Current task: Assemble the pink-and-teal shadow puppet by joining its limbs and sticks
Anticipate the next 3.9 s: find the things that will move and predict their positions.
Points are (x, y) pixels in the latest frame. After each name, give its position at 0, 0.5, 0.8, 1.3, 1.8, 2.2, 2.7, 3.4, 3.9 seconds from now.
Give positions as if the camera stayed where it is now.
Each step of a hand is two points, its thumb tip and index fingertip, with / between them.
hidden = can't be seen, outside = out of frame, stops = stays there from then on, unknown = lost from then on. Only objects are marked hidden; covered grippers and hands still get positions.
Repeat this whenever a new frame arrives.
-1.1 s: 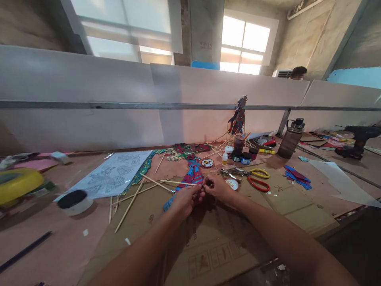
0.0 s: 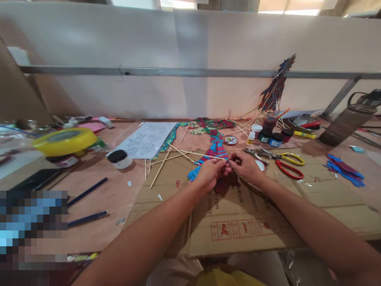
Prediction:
pink-and-teal shadow puppet: (215, 153) (215, 153) (216, 153) (216, 152) (216, 153) (215, 154) (216, 154) (217, 162) (217, 162)
thin wooden stick: (205, 156) (204, 153) (204, 154) (203, 153) (204, 154) (204, 153) (209, 158) (215, 161) (215, 162)
left hand: (227, 162)/(228, 163) (230, 160)/(227, 164) (229, 160)/(228, 163) (230, 162)/(228, 164) (230, 162)/(228, 165) (231, 161)/(228, 165) (227, 165)/(229, 169) (210, 160)/(216, 160) (211, 159)/(213, 162)
right hand: (229, 163)/(228, 163) (229, 163)/(228, 162) (229, 162)/(228, 163) (230, 164)/(228, 163) (231, 164)/(230, 164) (231, 164)/(230, 165) (235, 163)/(232, 165) (239, 159)/(238, 161) (237, 159)/(236, 162)

